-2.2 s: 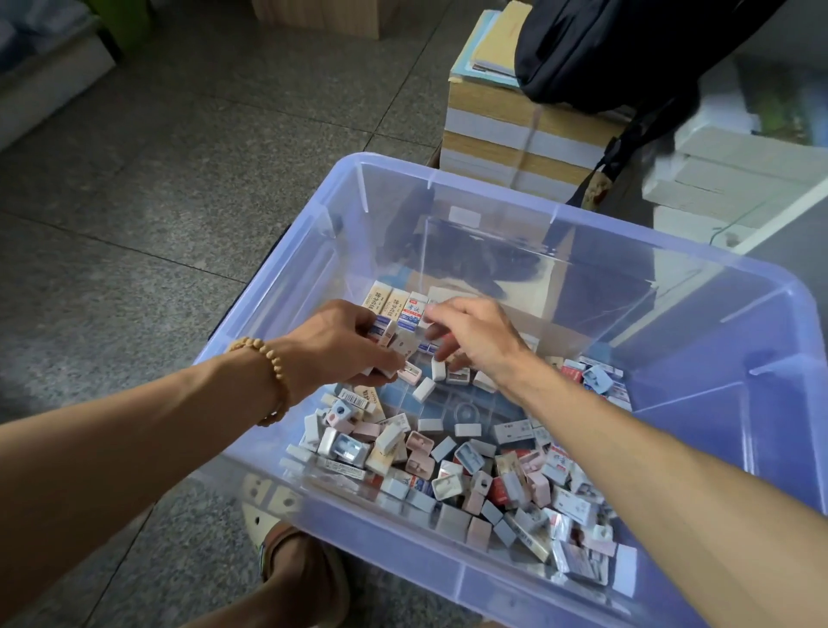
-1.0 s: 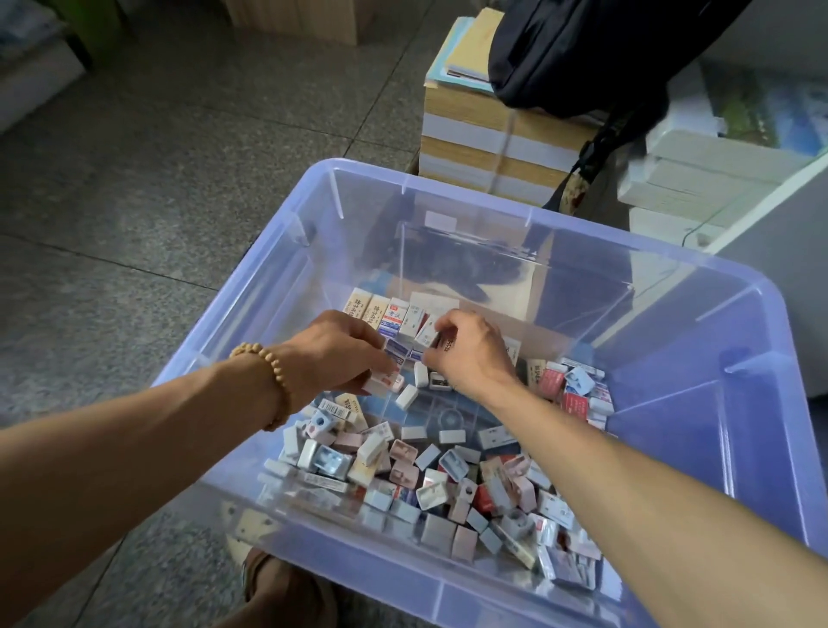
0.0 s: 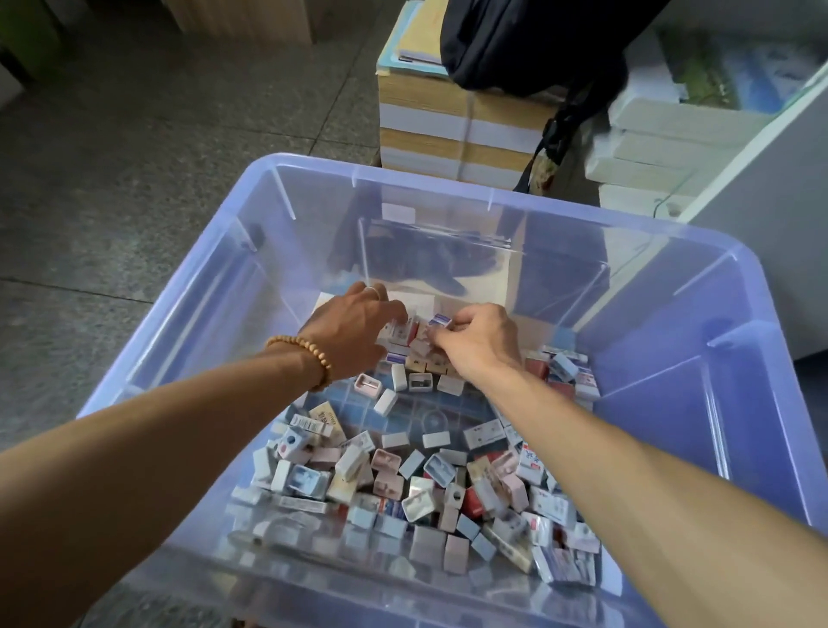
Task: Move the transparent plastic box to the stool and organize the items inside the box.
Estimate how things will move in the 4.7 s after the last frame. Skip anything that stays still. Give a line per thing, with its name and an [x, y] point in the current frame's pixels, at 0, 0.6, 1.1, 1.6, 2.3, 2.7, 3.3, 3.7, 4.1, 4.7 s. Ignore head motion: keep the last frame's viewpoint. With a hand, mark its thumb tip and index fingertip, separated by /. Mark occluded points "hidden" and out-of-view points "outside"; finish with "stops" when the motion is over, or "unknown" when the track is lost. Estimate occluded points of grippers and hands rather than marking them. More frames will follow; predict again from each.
white eraser with blue and red sleeve: [437, 324] [420, 328] stops
beige eraser: hidden hidden hidden hidden hidden [316, 417] [388, 396] [417, 360] [438, 350] [447, 335]
beige eraser: hidden hidden hidden hidden hidden [346, 454] [445, 437] [477, 441] [488, 427] [503, 342]
red-sleeved eraser: hidden hidden hidden hidden hidden hidden [430, 376] [483, 393] [513, 376] [552, 334]
left hand: [385, 339]/[406, 308] [378, 333]/[401, 308] [380, 342]/[396, 306] [303, 446]/[293, 437] [274, 430]/[274, 422] [267, 431]/[272, 418] [398, 398]/[388, 387] [409, 372]/[407, 365] [427, 377]/[427, 360] [442, 353]/[431, 337]
right hand: [432, 328]/[443, 330] [429, 352]/[428, 329] [427, 348]/[429, 326] [297, 451]/[305, 413] [323, 458]/[300, 409] [317, 429]/[308, 395] [408, 409]/[398, 381] [470, 436]/[457, 400] [490, 411]/[487, 377] [507, 348]/[522, 333]

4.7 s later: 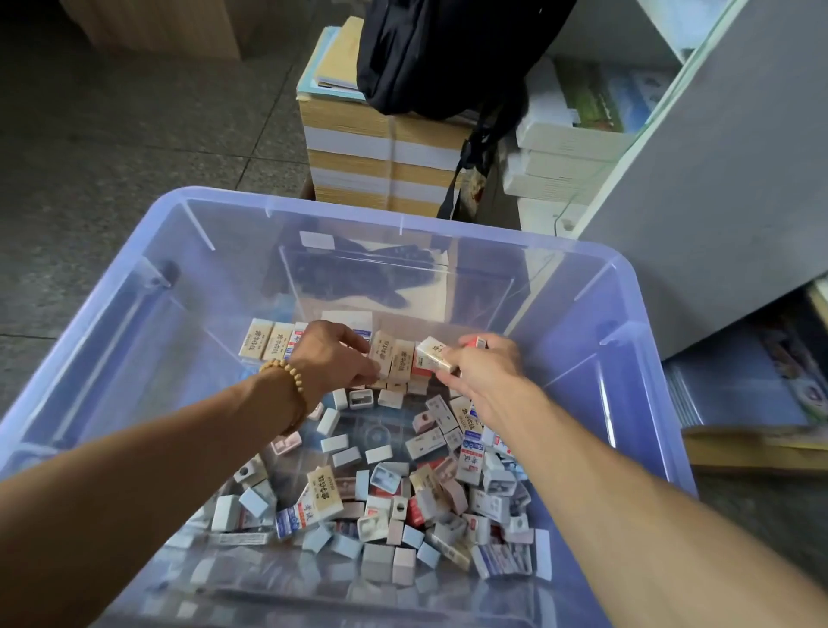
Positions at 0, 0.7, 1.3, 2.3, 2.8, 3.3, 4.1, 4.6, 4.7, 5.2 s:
beige eraser: [436, 354] [402, 356] stops
red-sleeved eraser: [480, 342] [431, 350] [444, 369] [456, 370] stops
beige eraser: hidden hidden hidden hidden hidden hidden [430, 486] [438, 486] [434, 484] [356, 475]
left hand: [377, 370]/[365, 355] [378, 370]/[386, 339] [351, 387]/[370, 348] [381, 373]/[393, 333] [358, 504]/[391, 444] [365, 496]/[394, 449] [423, 480]/[416, 416] [440, 486]/[425, 424] [439, 485]/[427, 429] [366, 462]/[356, 447]
right hand: [440, 359]/[453, 344] [398, 360]/[409, 361] [450, 371]/[437, 355] [435, 370]/[438, 367] [477, 473]/[423, 394] [465, 466]/[440, 413] [449, 451]/[427, 408] [449, 449]/[433, 416] [445, 444]/[432, 414] [418, 426]/[400, 409]

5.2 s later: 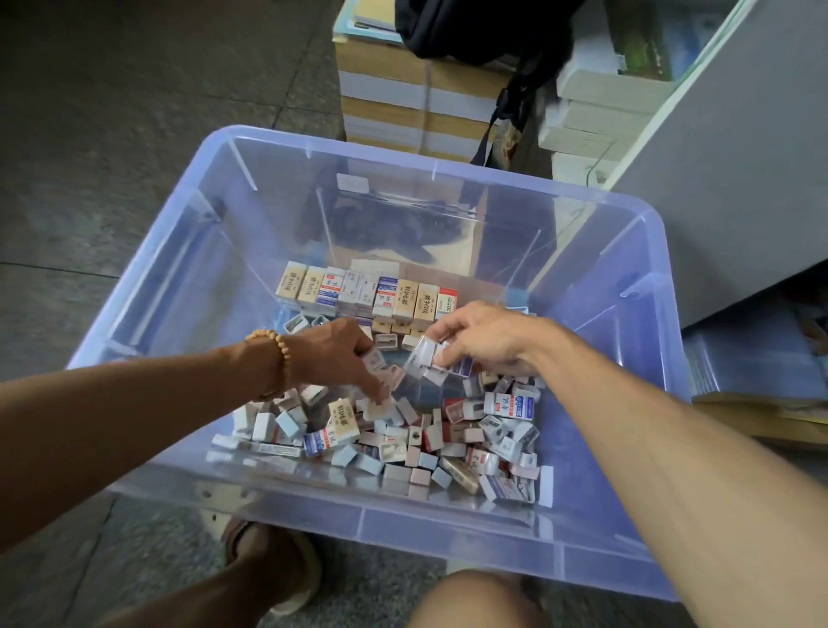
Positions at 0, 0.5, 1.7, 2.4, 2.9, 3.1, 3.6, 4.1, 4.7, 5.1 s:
white eraser with blue and red sleeve: [458, 366] [383, 316] [354, 301] [290, 277] stops
white eraser: [422, 354] [356, 295] [296, 315] [273, 319] [303, 303] [329, 278] [313, 269] stops
white eraser: [436, 370] [351, 313] [318, 339] [297, 343] [321, 329] [343, 299] [322, 290] [320, 293] [339, 294] [344, 285]
beige eraser: [380, 403] [274, 375] [276, 358] [253, 361] [285, 343] [275, 339] [267, 319] [270, 317] stops
white eraser: [375, 364] [214, 334] hidden hidden hidden hidden hidden hidden hidden hidden
left hand: [389, 392]/[381, 379] [273, 359]/[276, 355] [308, 340]/[291, 339] [283, 342]/[265, 340] [316, 323]/[297, 322] [304, 319]/[287, 327] [303, 318]/[291, 328] [294, 316]/[294, 318] [294, 312]/[295, 313] [294, 313]/[294, 311]
right hand: [438, 365]/[422, 349] [365, 314]/[358, 295] [333, 288]/[342, 280] [309, 272]/[307, 281] [317, 313]/[317, 304] [338, 285]/[345, 280] [328, 277]/[335, 271] [300, 303]/[328, 268] [340, 289]/[336, 278] [357, 293]/[365, 283]

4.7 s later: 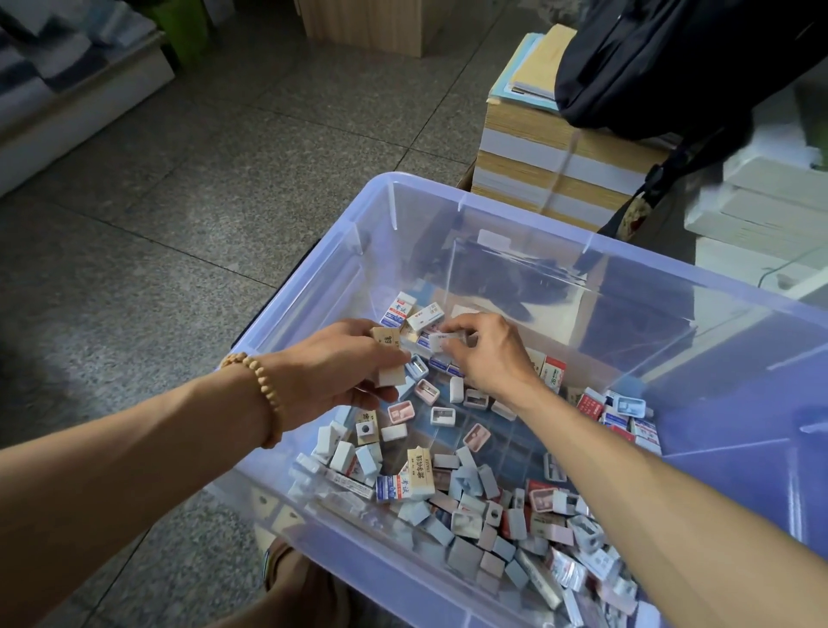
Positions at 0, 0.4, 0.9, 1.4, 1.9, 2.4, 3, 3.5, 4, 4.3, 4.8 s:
white eraser: [442, 341] [449, 332] [438, 326] [433, 319] stops
beige eraser: [387, 352] [388, 355] [390, 355] [408, 363] [472, 366] [449, 324] [450, 333] [449, 333] [453, 328] [452, 334] [452, 334]
white eraser: hidden hidden hidden hidden [457, 368] [445, 351] [475, 343] stops
beige eraser: [419, 471] [419, 471] [419, 471] [419, 471] [419, 471] [419, 471] [419, 471] [419, 471] [419, 471] [419, 471] [398, 482]
left hand: [406, 354]/[404, 355] [406, 356]/[404, 352] [409, 359]/[406, 357] [426, 381]/[408, 365] [439, 371]/[447, 362] [430, 359]/[429, 347] [448, 346]/[456, 317] [445, 349]/[456, 316] [452, 358]/[450, 328] [417, 414]/[417, 392] [389, 404]/[385, 389]
right hand: [444, 336]/[441, 324] [460, 344]/[469, 335] [431, 332]/[447, 327] [424, 317]/[427, 353] [471, 357]/[470, 374] [456, 323]/[467, 331] [477, 334]/[480, 337] [471, 336]/[481, 339] [474, 359]/[473, 330] [413, 469]/[403, 445] [395, 506]/[394, 484]

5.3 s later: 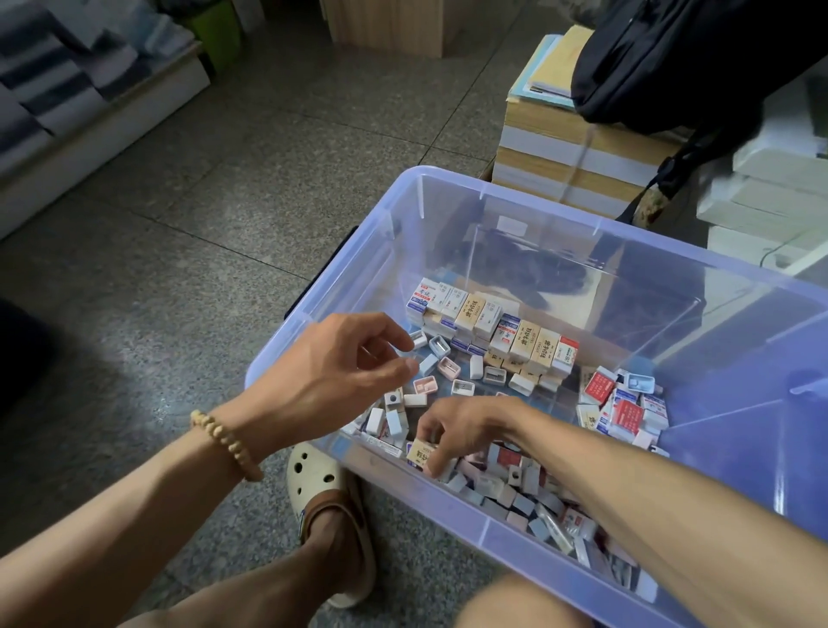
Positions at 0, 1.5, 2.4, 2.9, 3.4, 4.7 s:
beige eraser: [422, 454] [585, 323] [561, 333] [553, 337] [544, 341] [544, 340]
white eraser with blue and red sleeve: hidden [567, 321] [542, 338] [526, 336] stops
left hand: [420, 358]/[417, 349] [502, 337]/[498, 320] [507, 339]/[511, 315] [523, 354]/[527, 316] [523, 350]/[528, 312] [403, 348]/[402, 340]
right hand: [426, 469]/[422, 456] [562, 325]/[561, 329] [541, 341]/[550, 349] [554, 334]/[560, 353] [545, 341]/[549, 343] [386, 445]/[386, 423]

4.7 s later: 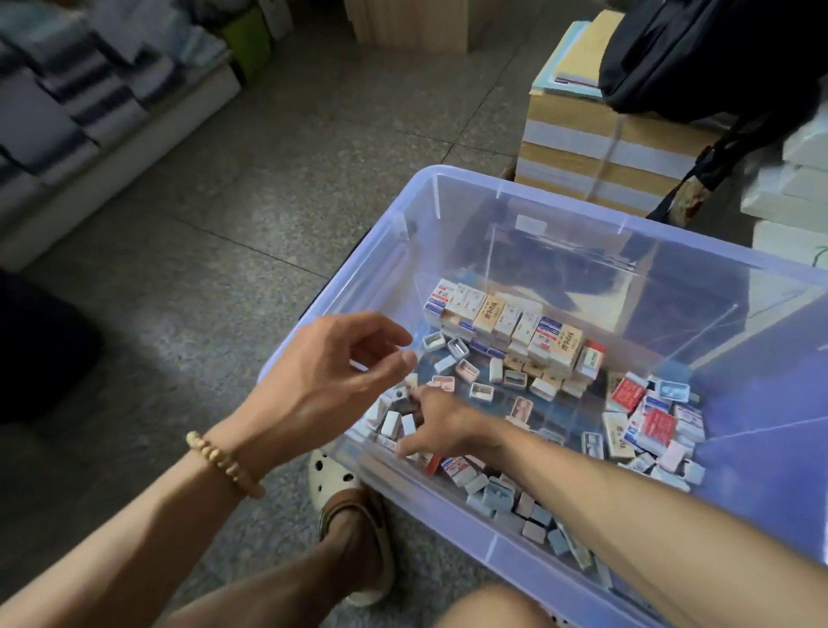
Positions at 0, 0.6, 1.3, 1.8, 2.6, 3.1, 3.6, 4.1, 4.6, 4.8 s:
red-sleeved eraser: [428, 461] [451, 442] [481, 417] [551, 394] [493, 311] [465, 296] [439, 291] stops
white eraser with blue and red sleeve: hidden [397, 432] [446, 394] [518, 360] [473, 305] [440, 334] [433, 344] [450, 331] [484, 309] [455, 302]
white eraser: hidden hidden hidden hidden hidden [426, 325] [424, 324] [436, 317] [439, 339] [446, 335]
left hand: [413, 353]/[413, 345] [417, 359]/[414, 351] [429, 359]/[424, 351] [507, 355]/[497, 372] [478, 321]/[476, 332] [434, 340]/[432, 344] [429, 346]/[428, 339] [445, 340]/[441, 337] [438, 329]/[438, 349] [441, 334]/[441, 350]
right hand: [401, 448]/[401, 426] [401, 456]/[401, 438] [444, 383]/[433, 385] [512, 342]/[500, 349] [486, 318]/[498, 300] [455, 307]/[470, 280] [436, 291]/[448, 288] [457, 326]/[453, 332] [499, 306]/[494, 314] [471, 294]/[475, 294]

